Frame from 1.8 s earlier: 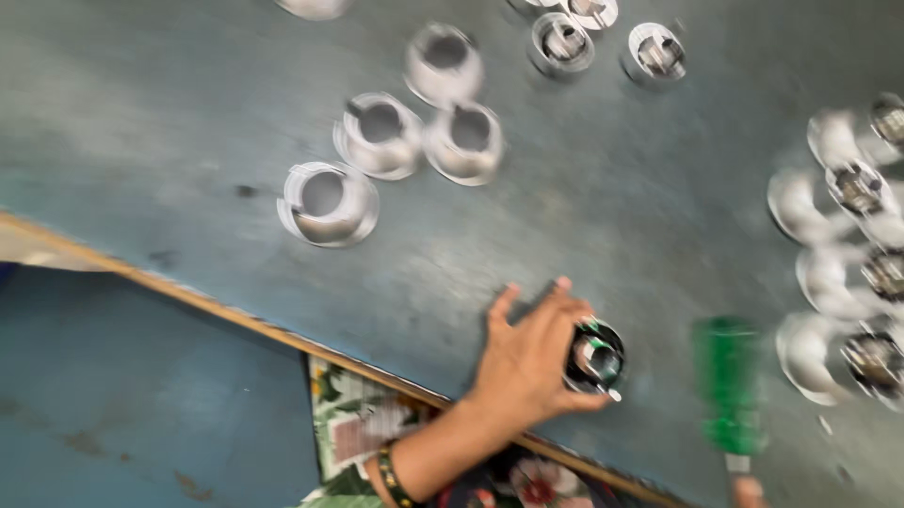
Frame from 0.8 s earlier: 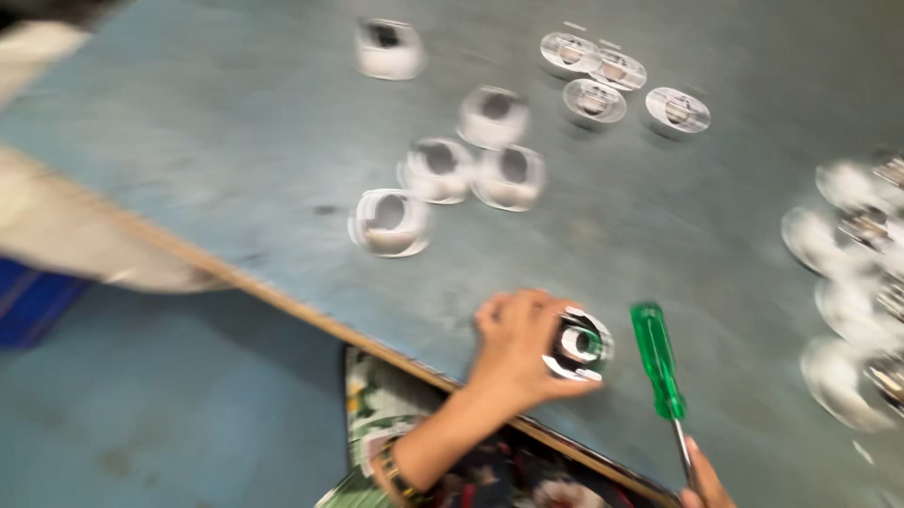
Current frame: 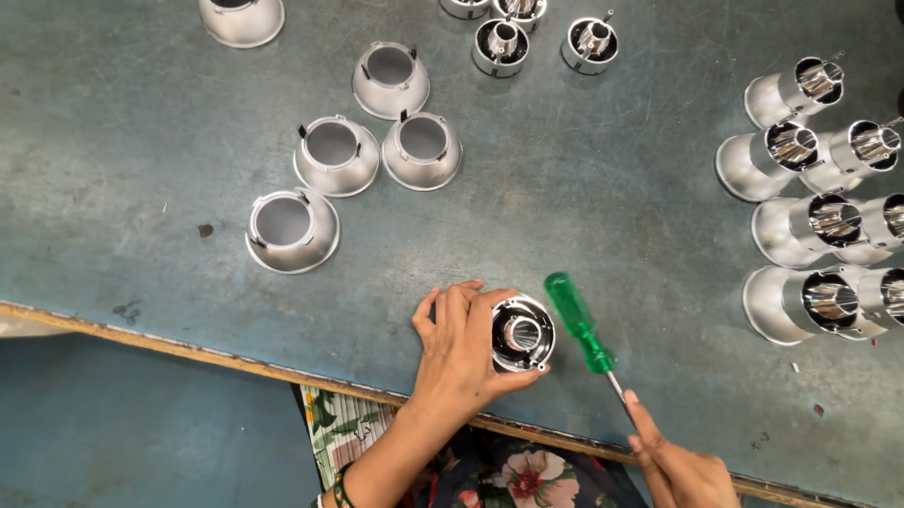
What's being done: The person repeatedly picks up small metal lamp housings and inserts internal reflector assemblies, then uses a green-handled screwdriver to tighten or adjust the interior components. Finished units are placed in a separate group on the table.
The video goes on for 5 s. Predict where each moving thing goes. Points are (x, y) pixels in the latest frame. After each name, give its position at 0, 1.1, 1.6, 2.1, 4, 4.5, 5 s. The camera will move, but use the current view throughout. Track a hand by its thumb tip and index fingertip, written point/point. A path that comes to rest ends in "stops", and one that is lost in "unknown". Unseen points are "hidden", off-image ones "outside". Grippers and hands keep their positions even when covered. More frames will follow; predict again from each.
green-handled screwdriver: (599, 356) (624, 352) (686, 319) (761, 278) (682, 149) (680, 174) (679, 172)
assembled silver lamp housing with reflector: (518, 336) (507, 322) (512, 315) (616, 244) (715, 192) stops
left hand: (539, 373)/(506, 290) (524, 366)/(498, 275) (524, 343)/(513, 268) (598, 273)/(608, 193) (584, 232)/(538, 173) (550, 38)/outside (539, 42)/outside
right hand: (636, 447)/(635, 404) (653, 413)/(655, 380) unknown

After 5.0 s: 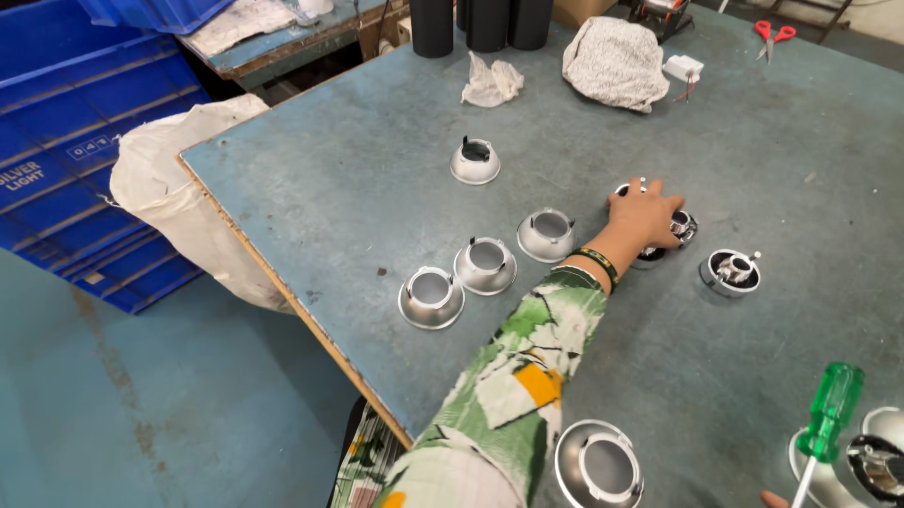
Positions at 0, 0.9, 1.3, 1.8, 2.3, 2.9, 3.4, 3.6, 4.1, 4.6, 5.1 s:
green-handled screwdriver: (819, 437) (836, 440) (865, 451) (735, 423) (676, 452) (670, 463) (673, 469) (673, 471) (670, 472) (660, 487) (657, 504)
silver conical lamp housing: (597, 466) (597, 466) (597, 466) (597, 466) (597, 466) (585, 501) (593, 507) (588, 499) (586, 502) stops
chrome and black reflector insert: (730, 272) (741, 270) (750, 274) (591, 364) (598, 433) (598, 487) (600, 494) (594, 488) (591, 491) (580, 499) (581, 506)
chrome and black reflector insert: (624, 198) (602, 265) stops
chrome and black reflector insert: (678, 227) hidden hidden (649, 309) stops
chrome and black reflector insert: (647, 251) (595, 315) stops
left hand: (684, 252)/(689, 202) (753, 302)/(773, 244) (768, 291)/(788, 250) (594, 385)/(614, 325) (581, 476)/(601, 373) outside/(611, 440) outside/(612, 440) outside/(607, 436) outside/(602, 446) outside/(597, 456) outside/(603, 470)
right hand: (760, 472)/(754, 452) outside/(764, 489) outside/(780, 496) (683, 501)/(687, 488) outside outside outside outside outside outside outside

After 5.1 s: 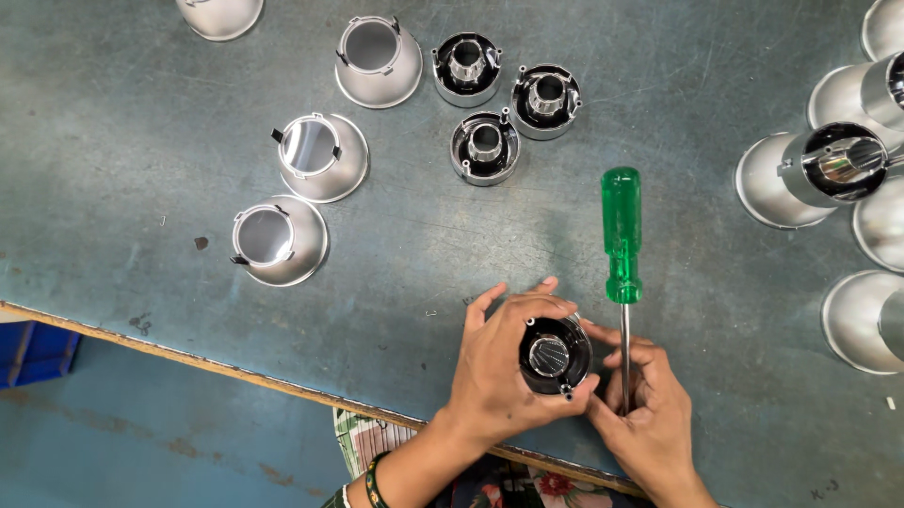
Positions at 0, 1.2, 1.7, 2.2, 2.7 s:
green-handled screwdriver: (623, 286) (705, 376) (705, 377) (640, 340) (569, 240)
chrome and black reflector insert: (552, 354) (557, 344) (556, 352) (552, 343) (522, 329)
left hand: (591, 384)/(560, 309) (594, 376)/(538, 273) (594, 384)/(538, 276) (585, 372)/(538, 273) (533, 399)/(485, 298)
right hand: (587, 388)/(616, 364) (692, 467)/(700, 422) (714, 465)/(712, 442) (671, 447)/(675, 408) (572, 337)/(552, 293)

